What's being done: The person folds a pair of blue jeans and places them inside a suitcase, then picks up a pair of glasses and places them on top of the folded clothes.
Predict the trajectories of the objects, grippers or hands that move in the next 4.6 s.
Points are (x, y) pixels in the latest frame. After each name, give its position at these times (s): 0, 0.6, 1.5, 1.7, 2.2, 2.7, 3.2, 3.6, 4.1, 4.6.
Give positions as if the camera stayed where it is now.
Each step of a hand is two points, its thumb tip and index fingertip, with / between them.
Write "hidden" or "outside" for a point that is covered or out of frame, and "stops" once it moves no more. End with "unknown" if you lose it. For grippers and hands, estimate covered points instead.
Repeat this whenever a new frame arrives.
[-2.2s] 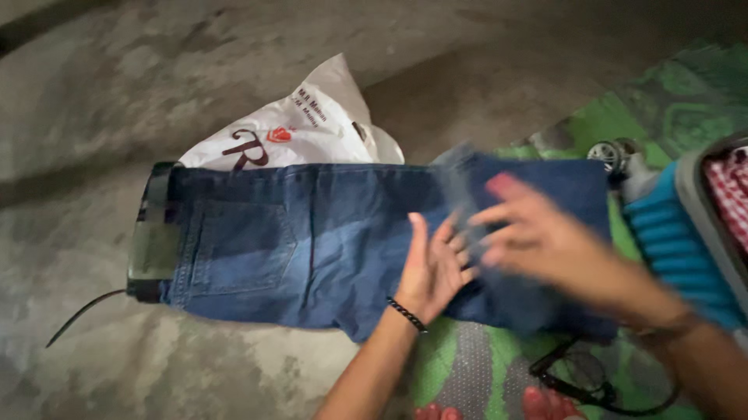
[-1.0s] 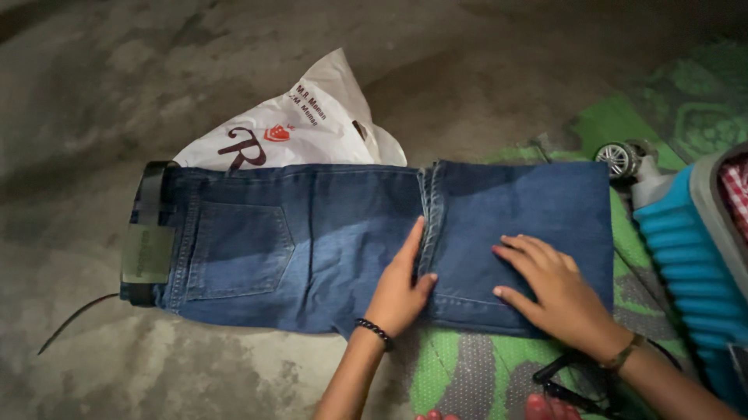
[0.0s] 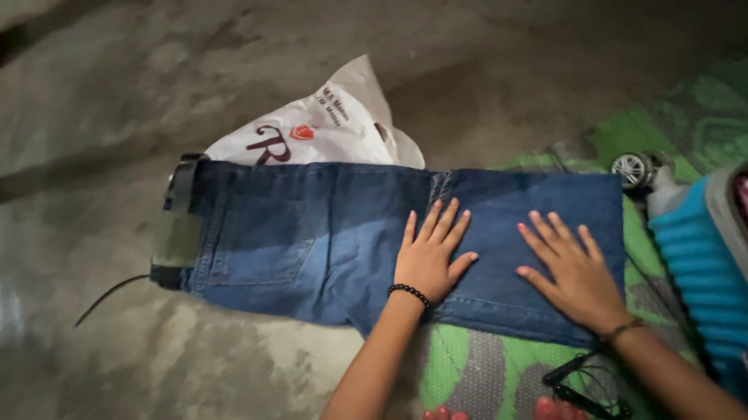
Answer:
blue jeans with belt: (392, 249) (400, 247) (414, 253) (413, 252) (410, 256) (410, 252) (408, 255) (503, 244) (530, 243) (528, 240)
left hand: (475, 257)/(466, 211) (460, 258)/(445, 213) (217, 280)/(182, 312) (224, 271)/(231, 288) (237, 274)/(211, 283) (211, 266)/(220, 279) (219, 241)/(192, 232) (405, 273)/(415, 223) (457, 316)/(475, 263) (498, 326)/(513, 255)
right hand: (518, 274)/(521, 226) (582, 249)/(637, 224) (590, 240)/(640, 199) (475, 314)/(488, 228) (470, 317)/(456, 272) (526, 247)/(510, 252) (580, 232)/(550, 234) (677, 203)/(626, 211) (691, 191)/(629, 201) (684, 187)/(623, 188)

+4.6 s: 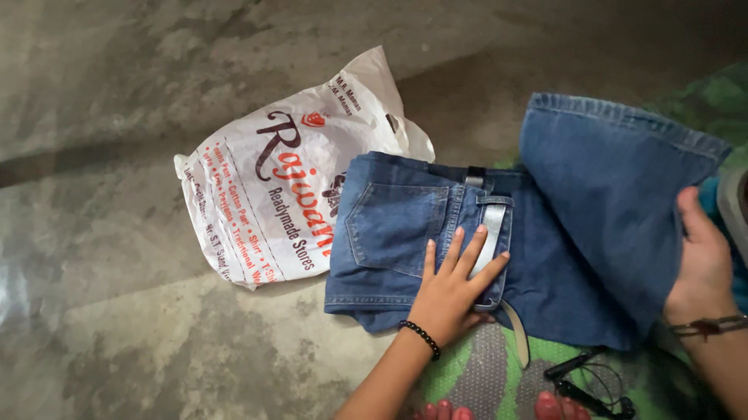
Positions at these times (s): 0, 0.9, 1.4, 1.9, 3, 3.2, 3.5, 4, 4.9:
blue jeans with belt: (526, 239) (460, 242) (408, 237) (393, 236) (556, 243) (558, 248) (561, 244) (530, 250) (506, 242)
left hand: (490, 324)/(508, 253) (380, 242)/(367, 214) (303, 245)/(295, 212) (277, 237)/(266, 203) outside outside (696, 282)/(705, 223) (594, 324)/(542, 267) (597, 283)/(607, 257)
right hand: (690, 191)/(627, 190) (425, 347)/(407, 287) (460, 338)/(446, 279) (453, 336)/(439, 284) (733, 241)/(653, 247) (713, 257)/(655, 263) (744, 226)/(708, 235) (663, 202)/(687, 175) (661, 178)/(601, 146)

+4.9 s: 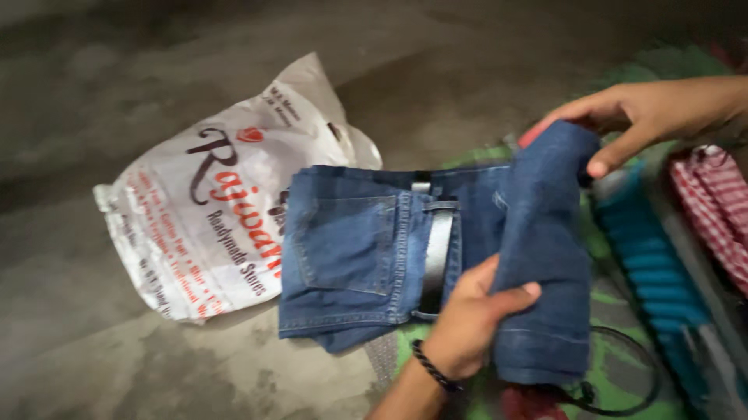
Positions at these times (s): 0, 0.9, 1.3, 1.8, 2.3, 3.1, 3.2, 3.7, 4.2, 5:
blue jeans with belt: (444, 257) (357, 267) (356, 267) (421, 241) (461, 266) (448, 259) (443, 258) (391, 261) (374, 254) (355, 270)
left hand: (533, 293)/(542, 264) (271, 294)/(245, 254) (270, 281)/(265, 243) (550, 271)/(505, 188) (561, 236)/(515, 206) (457, 231)/(453, 182) (459, 235)/(454, 185) (409, 265)/(425, 186) (319, 252)/(299, 201) (336, 228)/(322, 186)
right hand: (582, 182)/(526, 150) (296, 201)/(265, 157) (343, 226)/(332, 172) (557, 205)/(488, 189) (649, 255)/(561, 250) (611, 229)/(541, 245) (565, 240)/(530, 242) (485, 240)/(459, 174) (373, 328)/(368, 250) (358, 263)/(349, 213)

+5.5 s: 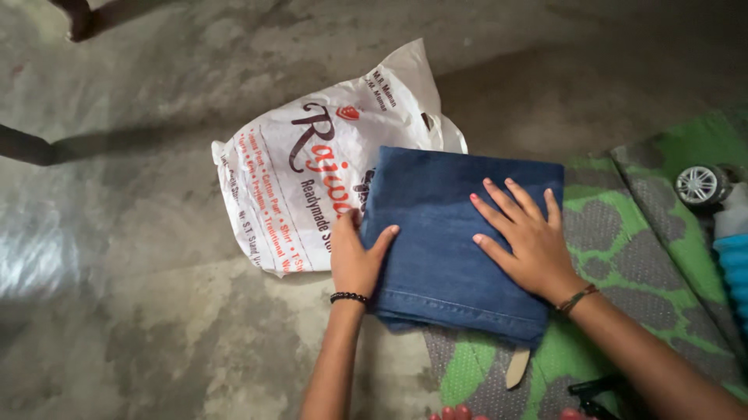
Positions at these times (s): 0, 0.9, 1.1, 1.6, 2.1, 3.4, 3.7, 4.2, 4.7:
blue jeans with belt: (462, 245) (632, 241) (648, 245) (570, 235) (513, 241) (504, 250) (503, 263) (504, 252) (496, 247)
left hand: (396, 225)/(354, 208) (662, 228)/(651, 172) (674, 240)/(684, 179) (439, 205)/(458, 195) (460, 213)/(408, 188) (438, 284)/(410, 272) (427, 295)/(401, 298) (422, 278)/(400, 278) (428, 281)/(390, 248)
right hand: (477, 241)/(474, 199) (641, 210)/(643, 221) (671, 218)/(647, 194) (649, 203)/(611, 198) (580, 237)/(605, 201) (475, 194)/(477, 184) (423, 173)/(429, 157) (437, 143)/(444, 139) (450, 128)/(447, 128)

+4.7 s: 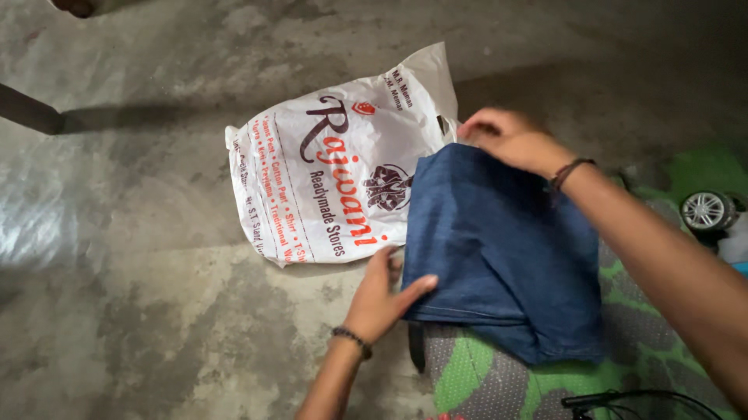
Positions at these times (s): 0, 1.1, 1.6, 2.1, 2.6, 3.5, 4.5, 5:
blue jeans with belt: (503, 253) (510, 247) (514, 247) (521, 247) (502, 243) (409, 240) (440, 236) (500, 260)
left hand: (433, 281)/(397, 247) (481, 325)/(481, 316) (494, 330)/(500, 328) (509, 308)/(498, 264) (563, 266)/(523, 218) (256, 205)/(266, 213) (294, 192)/(291, 158) (437, 288)/(416, 210)
right hand: (465, 133)/(461, 133) (594, 253)/(609, 251) (608, 273)/(613, 271) (590, 268)/(607, 264) (537, 282)/(556, 241) (559, 260)/(612, 235) (598, 255)/(606, 245) (651, 303)/(681, 297)

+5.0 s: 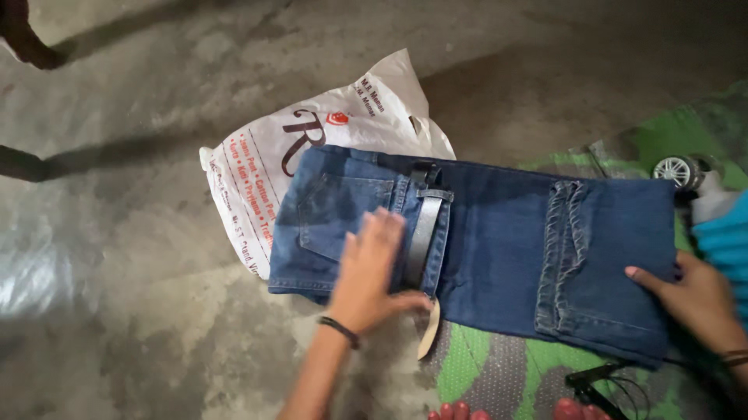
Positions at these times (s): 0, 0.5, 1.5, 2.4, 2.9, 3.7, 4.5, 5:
blue jeans with belt: (477, 251) (489, 246) (440, 236) (440, 243) (443, 249) (424, 244) stops
left hand: (412, 286)/(382, 213) (382, 273)/(384, 229) (182, 232)/(191, 219) (202, 230)/(175, 230) (393, 235)/(382, 220) (319, 251)/(314, 249) (346, 280)/(339, 270) (323, 259)/(324, 262)
right hand: (631, 275)/(661, 266) (645, 264)/(668, 255) unknown

